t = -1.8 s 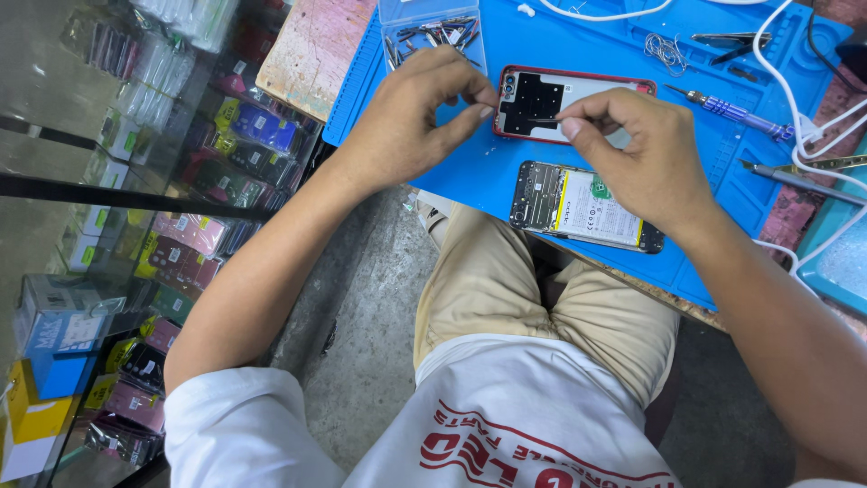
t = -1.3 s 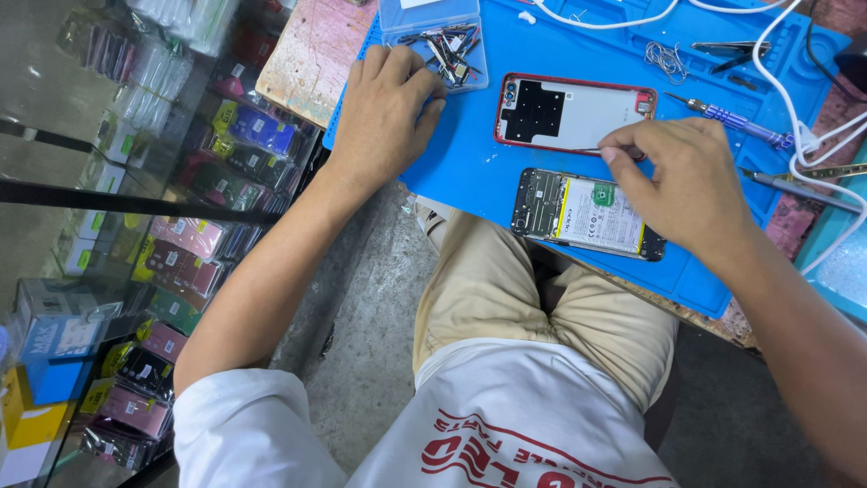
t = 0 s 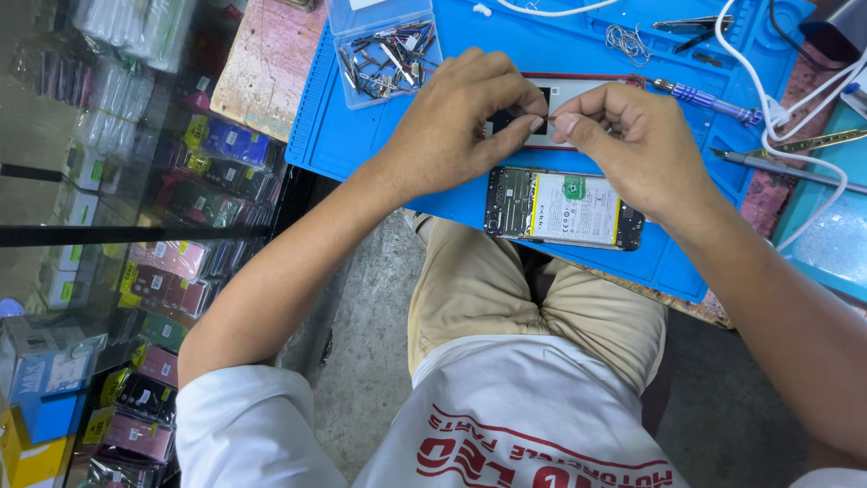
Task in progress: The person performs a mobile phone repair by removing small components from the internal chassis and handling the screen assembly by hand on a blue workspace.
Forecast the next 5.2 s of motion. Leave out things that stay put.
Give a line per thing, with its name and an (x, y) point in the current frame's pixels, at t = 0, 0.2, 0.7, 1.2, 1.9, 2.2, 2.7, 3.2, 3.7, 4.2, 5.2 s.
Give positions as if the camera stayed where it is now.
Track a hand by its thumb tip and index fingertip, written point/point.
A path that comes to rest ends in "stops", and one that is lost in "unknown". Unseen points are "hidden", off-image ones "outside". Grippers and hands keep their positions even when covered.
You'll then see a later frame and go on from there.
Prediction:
red phone back cover: (564, 106) (564, 106) (553, 124) (559, 123) (555, 122) (558, 122) (554, 120) (554, 119) (557, 117) (574, 129) (521, 225)
thin red button strip: (547, 118) (534, 133) (538, 148) (528, 146) (529, 143) (530, 143) (529, 142) (530, 143) (531, 145) (533, 164) (537, 200)
left hand: (530, 125)/(530, 110) (515, 130)/(516, 122) (519, 145)/(523, 140) (495, 148)/(505, 137) (498, 145)/(514, 136) (501, 144)/(515, 136) (496, 146)/(523, 136) (504, 144)/(522, 138) (503, 147)/(510, 141) (531, 133)/(534, 94) (526, 312)/(521, 259)
right hand: (567, 127)/(560, 121) (561, 143)/(562, 116) (554, 159)/(545, 140) (555, 154)/(545, 140) (551, 150)/(543, 137) (553, 149)/(546, 136) (551, 151)/(548, 136) (551, 149)/(546, 136) (552, 154)/(547, 135) (592, 138)/(588, 143) (599, 219)/(575, 200)

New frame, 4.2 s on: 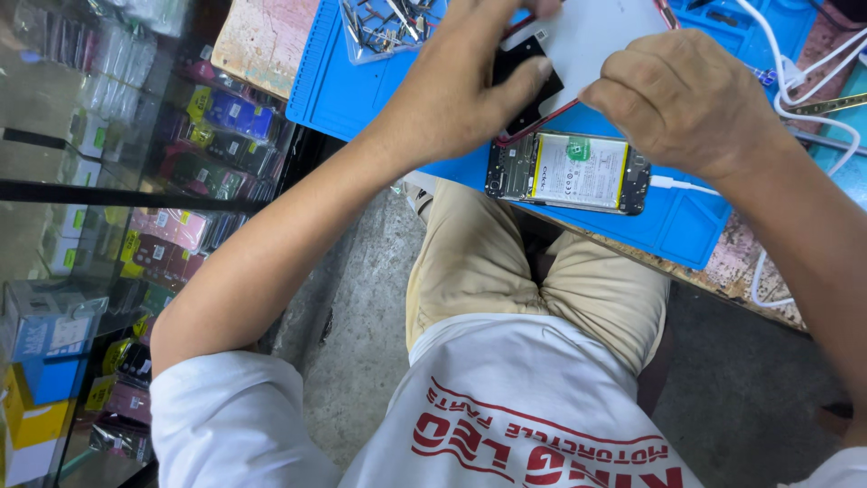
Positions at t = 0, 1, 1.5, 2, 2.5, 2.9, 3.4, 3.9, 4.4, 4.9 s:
red phone back cover: (576, 52) (518, 186) (522, 166) (522, 168) (526, 162) (525, 162) (521, 161) (516, 174) stops
thin red button strip: (536, 119) (539, 157) (546, 142) (543, 142) (550, 151) (549, 151) (536, 134) (514, 89) (501, 86) (501, 86)
left hand: (533, 76)/(536, 31) (523, 262)/(520, 206) (498, 154)/(501, 133) (514, 149)/(525, 124) (532, 155)/(537, 128) (529, 156)/(532, 140) (523, 145)/(522, 131) (496, 100)/(492, 96) (354, 37)/outside (356, 40)/(388, 5)
right hand: (596, 83)/(592, 86) (603, 176)/(578, 158) (576, 155)/(582, 146) (557, 151)/(566, 147) (565, 154)/(570, 155) (566, 157)/(570, 158) (569, 152)/(572, 148) (562, 244)/(588, 200) (567, 235)/(589, 195) (573, 233)/(597, 196)

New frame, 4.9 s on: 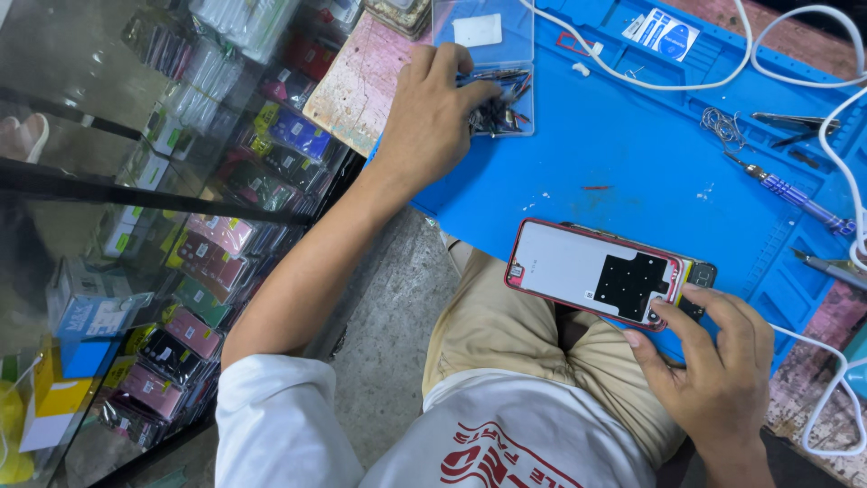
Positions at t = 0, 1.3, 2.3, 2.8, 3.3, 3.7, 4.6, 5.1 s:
clear plastic parts box: (485, 65) (485, 65) (540, 95) stops
left hand: (455, 109)/(493, 85) (432, 122)/(431, 80) (509, 171)/(506, 125) (490, 167)/(485, 126) (443, 146)/(458, 120) (469, 167)/(486, 147) (476, 153)/(487, 135) (483, 133)/(498, 120)
right hand: (630, 333)/(663, 307) (646, 333)/(670, 317) (632, 340)/(651, 326) stops

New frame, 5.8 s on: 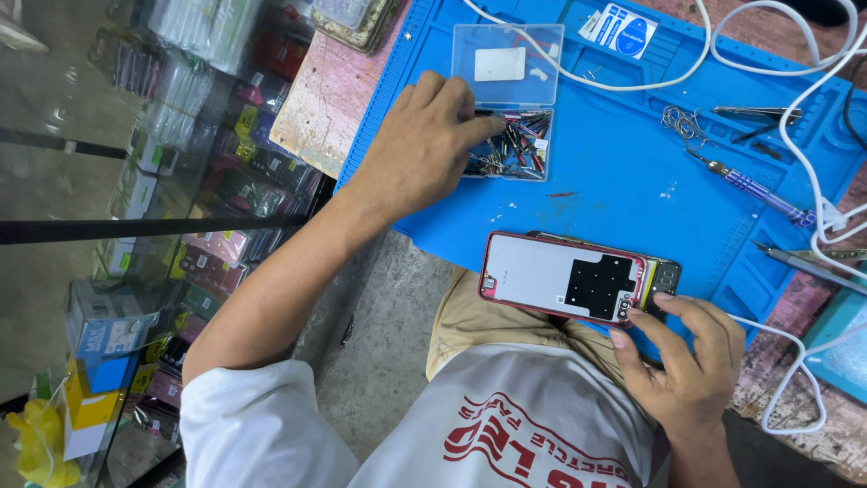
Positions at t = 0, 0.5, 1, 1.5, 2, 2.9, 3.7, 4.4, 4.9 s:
left hand: (463, 143)/(492, 128) (492, 143)/(494, 129) (492, 142)/(491, 131) (481, 141)/(483, 129) (471, 152)/(466, 139) (469, 141)/(469, 132) (496, 135)/(495, 123) (493, 130)/(492, 117) (500, 137)/(495, 123)
right hand: (616, 328)/(634, 318) (617, 329)/(635, 318) (616, 327)/(635, 317) (617, 325)/(636, 314) (624, 322)/(642, 313) (620, 322)/(637, 313) (618, 322)/(636, 312) (621, 316)/(635, 308) (620, 308)/(636, 300)

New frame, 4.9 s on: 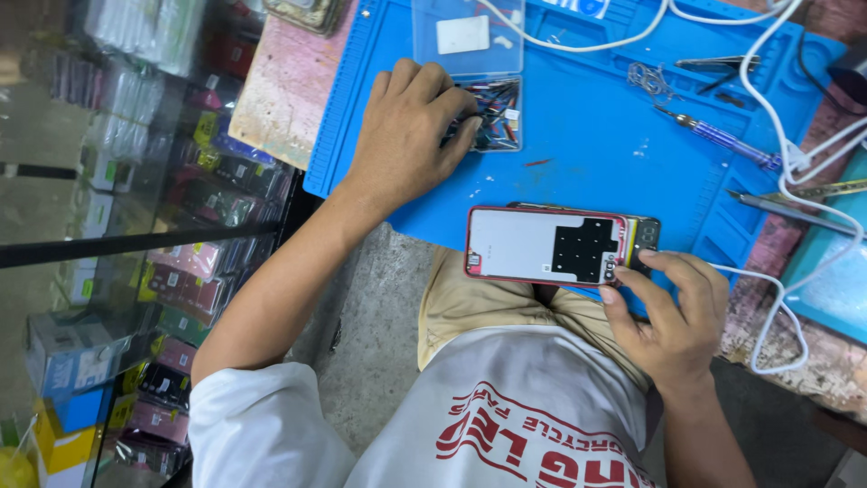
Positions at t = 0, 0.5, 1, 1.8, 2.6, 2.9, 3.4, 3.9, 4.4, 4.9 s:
left hand: (473, 122)/(467, 109) (457, 126)/(452, 118) (442, 121)/(468, 99) (450, 117)/(471, 103) (457, 116)/(487, 91) (437, 112)/(453, 95) (461, 159)/(464, 135) (479, 118)/(472, 112) (444, 123)/(464, 99) (458, 121)/(453, 110)

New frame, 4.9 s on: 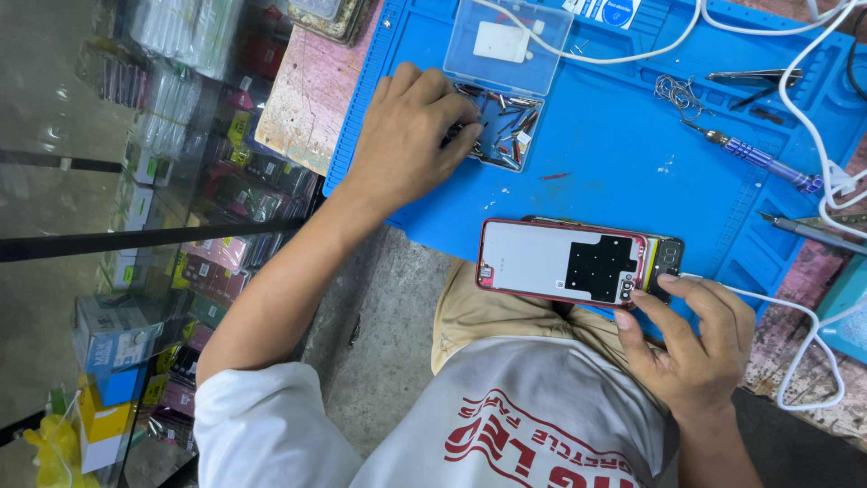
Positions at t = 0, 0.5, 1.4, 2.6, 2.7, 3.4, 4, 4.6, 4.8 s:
small dark button strip: hidden (509, 136) (569, 169) hidden hidden hidden hidden hidden hidden
left hand: (471, 130)/(466, 120) (513, 121)/(513, 123) (555, 174)/(576, 152) (476, 139)/(501, 121) (474, 140)/(502, 120) (501, 136)/(521, 113) (494, 155)/(518, 135) (503, 147)/(518, 125) (489, 138)/(506, 116)

